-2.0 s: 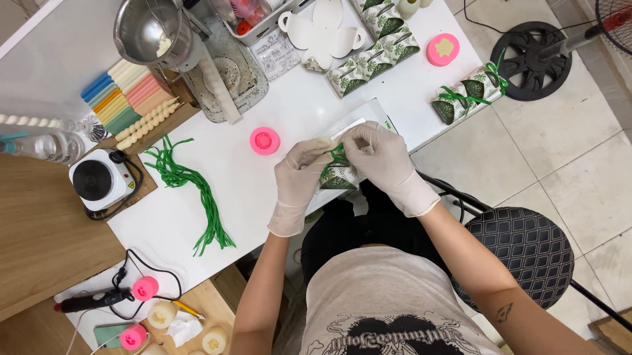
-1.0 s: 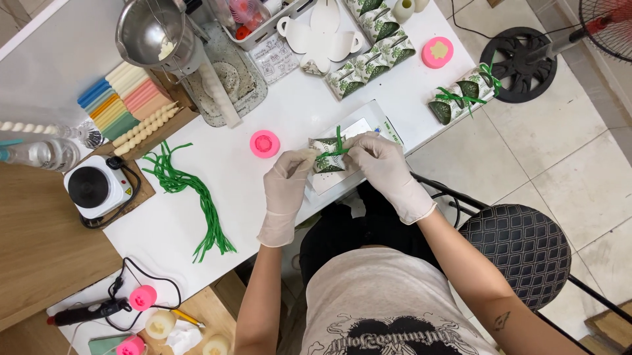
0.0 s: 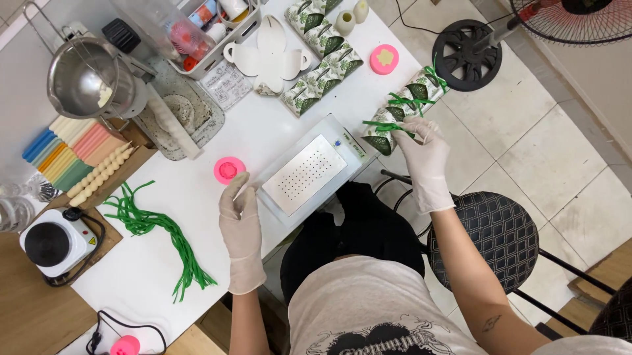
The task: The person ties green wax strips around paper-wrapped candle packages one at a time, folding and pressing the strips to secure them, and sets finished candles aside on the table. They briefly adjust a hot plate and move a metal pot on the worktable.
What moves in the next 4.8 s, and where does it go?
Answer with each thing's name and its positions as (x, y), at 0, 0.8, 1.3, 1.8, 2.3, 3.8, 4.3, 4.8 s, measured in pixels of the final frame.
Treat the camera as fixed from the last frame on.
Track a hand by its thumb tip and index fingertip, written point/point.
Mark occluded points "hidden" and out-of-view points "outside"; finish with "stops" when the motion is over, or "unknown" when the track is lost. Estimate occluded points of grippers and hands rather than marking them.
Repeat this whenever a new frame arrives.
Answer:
leaf-patterned candle package: (382, 134) (374, 123) stops
leaf-patterned candle package: (299, 99) (299, 99) (299, 99) (299, 99) (299, 99) (294, 102) (270, 150) (281, 181)
pink silicone mold filled with wax: (384, 59) (384, 59) (380, 62) (365, 48) (364, 39) (373, 33) stops
left hand: (252, 192)/(243, 177) (260, 186)/(253, 172) (259, 184)/(248, 170) (253, 187)/(245, 178) (237, 189)/(225, 178) (193, 190)/(188, 181) (184, 217)/(181, 208) (165, 276)/(163, 272)
right hand: (391, 135)/(394, 129) (392, 125)/(407, 110) (377, 83)/(385, 40) (359, 65)/(373, 34) (363, 45)/(368, 24) (297, 99)/(294, 97) (272, 142)/(253, 138) (283, 188)/(266, 175)

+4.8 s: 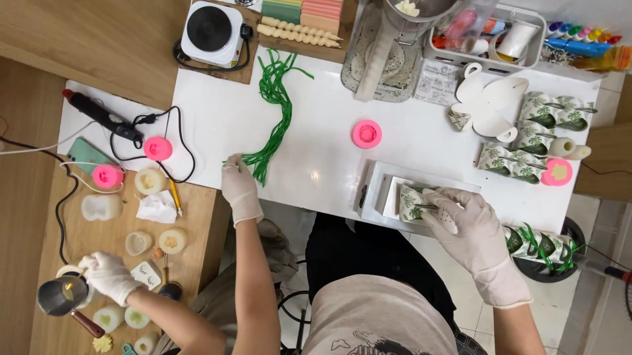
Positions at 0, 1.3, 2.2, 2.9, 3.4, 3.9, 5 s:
leaf-patterned candle package: (416, 203) (418, 203) (417, 198) (417, 198) (435, 209) (432, 208) (439, 214)
single green ribbon strip: hidden (282, 120) (402, 183) (472, 272) (424, 268) stops
left hand: (242, 160)/(241, 156) (288, 122)/(276, 122) (422, 217)/(418, 205) (467, 271)/(457, 269) (436, 210)/(457, 202) (437, 206)/(455, 197) (434, 213)/(451, 205)
right hand: (428, 218)/(427, 196) (440, 209)/(439, 197) (427, 197)/(404, 197) (549, 238)/(521, 232) (459, 255)/(441, 260) (448, 239)/(432, 249) (449, 242)/(436, 256)

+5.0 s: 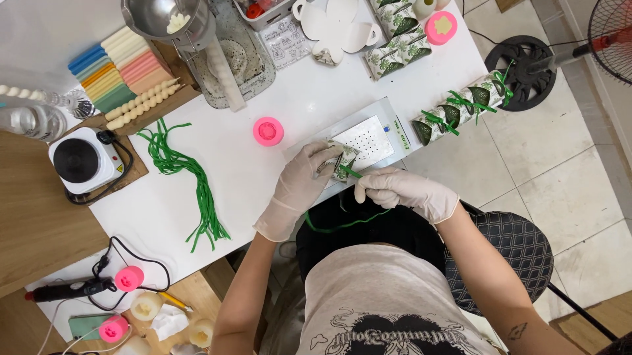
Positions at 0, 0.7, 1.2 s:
single green ribbon strip: (363, 220) (366, 204) (356, 162)
left hand: (332, 166)/(339, 149) (320, 161)/(317, 153) (279, 141)/(288, 144)
right hand: (364, 180)/(362, 199) (359, 173)/(355, 186) (405, 169)/(397, 167)

